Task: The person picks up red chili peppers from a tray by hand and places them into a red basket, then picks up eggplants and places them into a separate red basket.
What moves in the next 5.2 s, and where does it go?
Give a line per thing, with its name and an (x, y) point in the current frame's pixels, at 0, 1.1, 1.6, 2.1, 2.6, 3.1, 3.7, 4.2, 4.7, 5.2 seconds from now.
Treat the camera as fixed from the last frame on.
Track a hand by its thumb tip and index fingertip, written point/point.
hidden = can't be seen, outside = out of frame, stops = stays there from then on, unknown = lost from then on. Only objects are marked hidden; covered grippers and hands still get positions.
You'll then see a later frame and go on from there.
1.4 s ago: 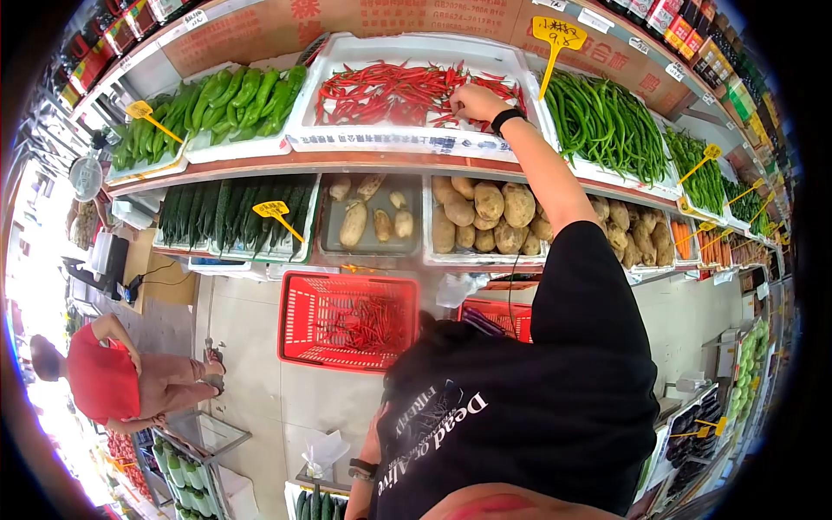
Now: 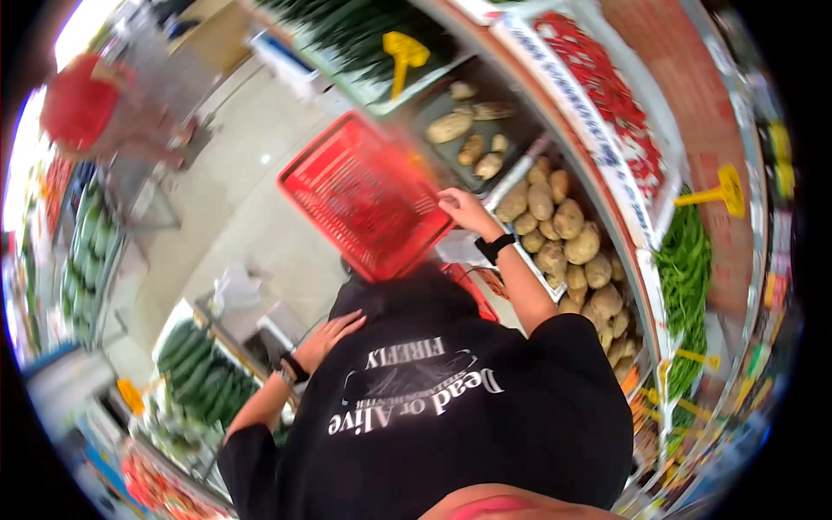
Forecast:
small bunch of red chili peppers: hidden (559, 47) (585, 49) (586, 71) hidden hidden hidden hidden hidden hidden
right hand: (439, 206)/(439, 196) (565, 67)/(562, 59) (585, 55)/(587, 53) (582, 62)/(583, 62) (394, 241)/(400, 232) (578, 48)/(578, 41) (571, 47)/(571, 47) (566, 40)/(565, 37) (558, 46)/(559, 41) (568, 33)/(567, 30)

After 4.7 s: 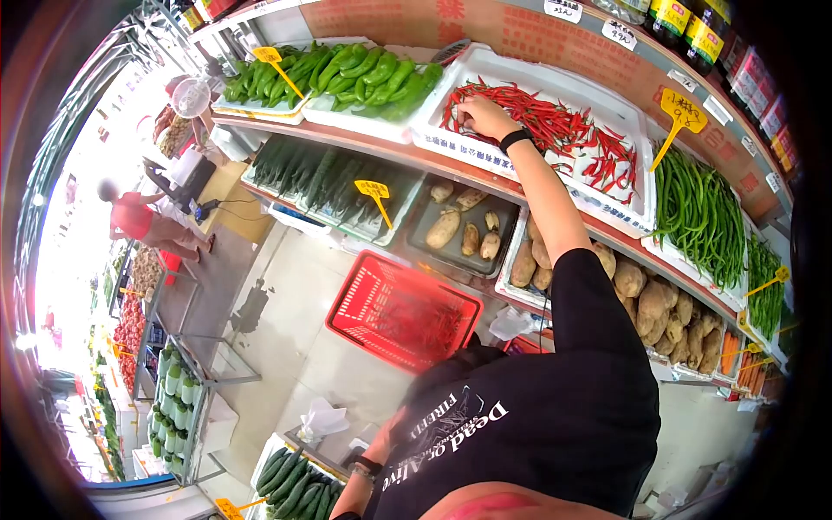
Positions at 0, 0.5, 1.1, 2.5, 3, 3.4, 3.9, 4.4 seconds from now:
right hand: (466, 122)/(464, 118) (461, 108)/(460, 107) (472, 118)/(471, 116) (447, 116)/(446, 112) (438, 121)/(437, 119) (443, 98)/(442, 101) (473, 79)/(470, 79) (493, 116)/(488, 115)

